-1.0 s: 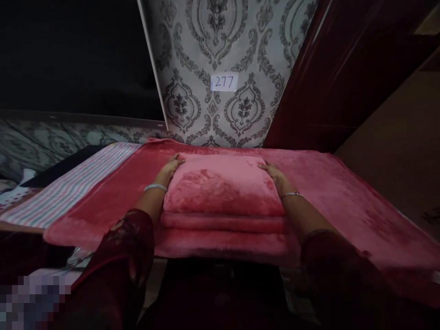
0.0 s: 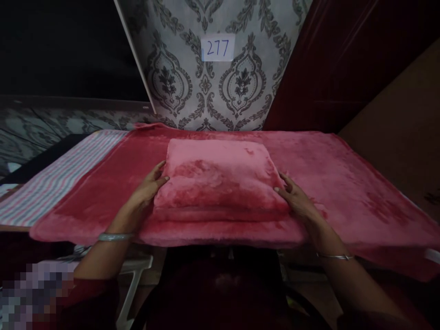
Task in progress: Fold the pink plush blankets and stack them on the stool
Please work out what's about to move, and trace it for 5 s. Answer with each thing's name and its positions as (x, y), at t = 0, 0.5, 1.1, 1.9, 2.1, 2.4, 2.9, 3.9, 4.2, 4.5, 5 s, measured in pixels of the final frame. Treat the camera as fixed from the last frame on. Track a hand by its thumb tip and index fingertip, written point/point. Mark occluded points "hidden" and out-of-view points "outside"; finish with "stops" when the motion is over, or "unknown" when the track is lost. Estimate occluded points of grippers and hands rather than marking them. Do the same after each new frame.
left hand: (173, 179)/(167, 162) (173, 181)/(167, 167) (230, 217)/(243, 199) (224, 214)/(238, 203) (238, 213)/(248, 196) (266, 217)/(271, 194) (263, 218)/(270, 202) (219, 220)/(225, 202) (218, 220)/(224, 202) (216, 220)/(223, 203) (190, 213)/(191, 199)
right hand: (271, 187)/(272, 172) (273, 189)/(271, 177) (220, 185)/(206, 178) (230, 151)/(228, 144) (230, 156)/(224, 150) (233, 171)/(227, 159) (246, 153)/(244, 145) (203, 160)/(199, 150) (206, 152)/(205, 149) (207, 149)/(206, 143) (178, 182)/(167, 172)

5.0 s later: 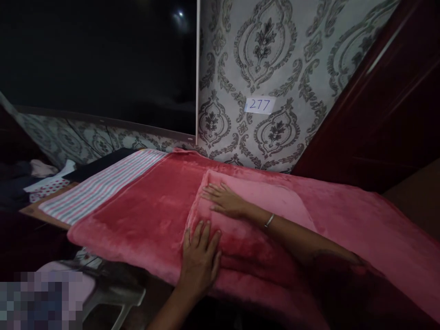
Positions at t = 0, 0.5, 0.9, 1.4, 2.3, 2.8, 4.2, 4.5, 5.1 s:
left hand: (216, 249)/(220, 232) (216, 250)/(219, 233) (215, 248)/(220, 232) (253, 238)/(254, 214) (219, 178)/(213, 180) (234, 207)/(232, 191) (265, 204)/(255, 187) (224, 184)/(217, 175) (227, 174)/(220, 165)
right hand: (208, 210)/(198, 197) (213, 178)/(213, 174) (218, 177)/(216, 170) (264, 206)/(256, 197) (264, 209)/(260, 196) (264, 209)/(261, 197) (271, 198)/(270, 189) (271, 199)/(270, 190) (260, 194)/(260, 183)

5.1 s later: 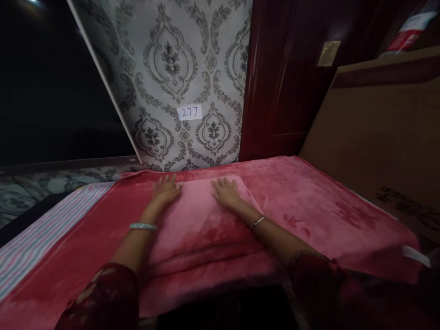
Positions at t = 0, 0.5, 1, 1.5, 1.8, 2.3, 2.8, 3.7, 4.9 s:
left hand: (181, 185)/(173, 178) (188, 192)/(183, 184) (177, 196)/(172, 188) (173, 215)/(170, 202) (192, 233)/(192, 216) (165, 235)/(157, 220) (147, 268)/(142, 274) (153, 264)/(151, 256) (169, 239)/(173, 221)
right hand: (213, 192)/(212, 182) (219, 184)/(220, 180) (221, 184)/(220, 181) (212, 213)/(203, 204) (213, 217)/(205, 206) (231, 200)/(228, 190) (205, 233)/(196, 220) (207, 232)/(198, 221) (211, 218)/(203, 208)

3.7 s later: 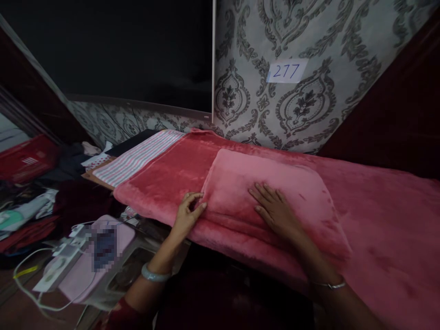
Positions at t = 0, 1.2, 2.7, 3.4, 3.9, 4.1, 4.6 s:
folded pink plush blanket: (269, 195) (266, 196) (266, 196) (257, 193) (256, 193) (256, 192) (263, 193)
left hand: (205, 204)/(204, 197) (227, 192)/(232, 179) (245, 162)/(239, 154) unknown
right hand: (256, 205)/(248, 191) (269, 195)/(260, 182) (280, 170)/(280, 165) (283, 167)/(282, 163) (306, 169)/(307, 165) (308, 170)/(307, 165) (264, 176)/(259, 166)

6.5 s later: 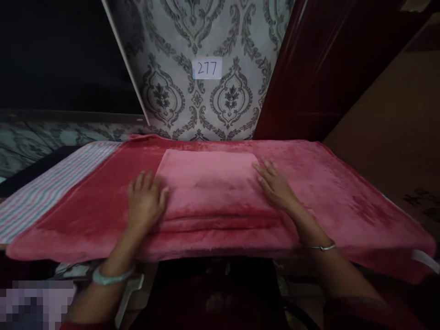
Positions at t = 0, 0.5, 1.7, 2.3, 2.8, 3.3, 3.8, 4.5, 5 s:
left hand: (168, 189)/(164, 178) (213, 230)/(219, 212) (197, 225)/(200, 209) (203, 226)/(200, 209) (193, 197)/(196, 181) (178, 166)/(175, 159) (192, 175)/(193, 162) (189, 181)/(186, 168) (213, 216)/(220, 197)
right hand: (254, 179)/(249, 166) (209, 193)/(198, 179) (185, 196)/(174, 185) (187, 161)/(185, 154) (176, 213)/(163, 201) (172, 214)/(160, 198) (192, 187)/(185, 185) (233, 173)/(230, 164) (248, 185)/(247, 173)

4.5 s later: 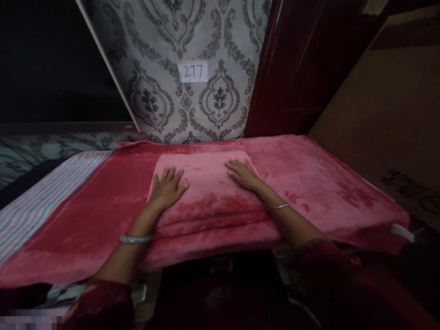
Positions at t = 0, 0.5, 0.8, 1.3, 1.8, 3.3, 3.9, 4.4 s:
left hand: (186, 184)/(181, 171) (213, 216)/(218, 197) (211, 217)/(221, 202) (210, 217)/(222, 204) (209, 218)/(221, 203) (205, 171)/(206, 162) (180, 163)/(175, 158) (184, 189)/(182, 175)
right hand: (228, 172)/(225, 164) (244, 183)/(242, 171) (226, 176)/(222, 163) (230, 157)/(227, 154) (207, 174)/(199, 162) (199, 182)/(199, 168) unknown

